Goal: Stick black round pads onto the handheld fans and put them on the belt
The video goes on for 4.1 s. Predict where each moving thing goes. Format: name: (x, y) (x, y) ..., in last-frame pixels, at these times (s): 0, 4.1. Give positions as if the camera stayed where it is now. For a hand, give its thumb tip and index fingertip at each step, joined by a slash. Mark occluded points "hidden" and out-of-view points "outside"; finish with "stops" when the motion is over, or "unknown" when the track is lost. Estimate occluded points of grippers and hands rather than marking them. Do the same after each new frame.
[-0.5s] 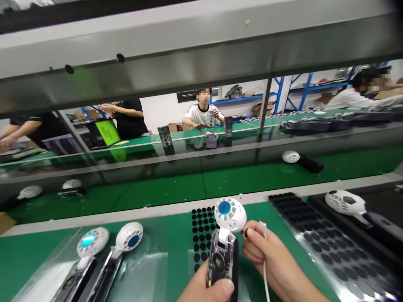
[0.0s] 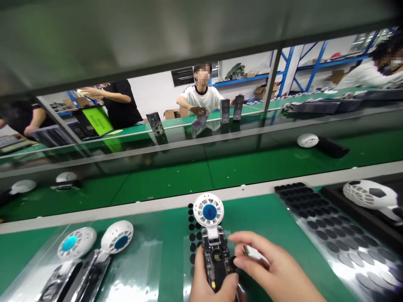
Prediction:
handheld fan with white head and black handle: (213, 239) (182, 167)
left hand: (237, 275)/(207, 243) (222, 233)/(208, 208)

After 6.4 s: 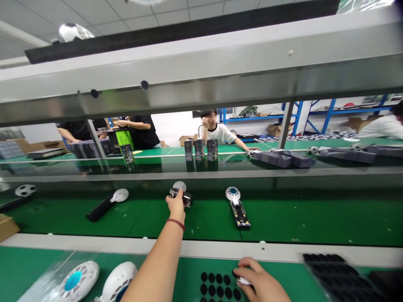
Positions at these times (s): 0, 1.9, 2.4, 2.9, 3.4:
handheld fan with white head and black handle: (181, 195) hidden hidden outside outside
white charging cable: (244, 281) outside (248, 300) outside outside
black round pad: hidden (229, 301) outside outside outside
right hand: (245, 281)/(234, 280) outside outside/(229, 293) outside outside

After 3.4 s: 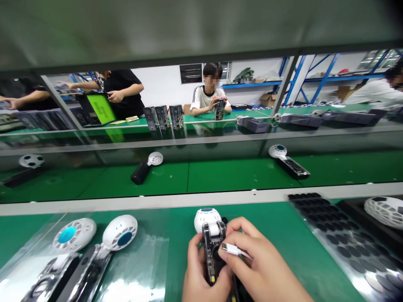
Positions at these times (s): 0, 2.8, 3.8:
handheld fan with white head and black handle: (212, 245) (181, 236) (207, 159)
white charging cable: (232, 249) (287, 229) (228, 227)
left hand: (228, 260)/(206, 235) (177, 217)/(183, 216) (210, 160)/(207, 160)
right hand: (228, 249)/(226, 264) (281, 231)/(285, 251) (239, 230)/(229, 226)

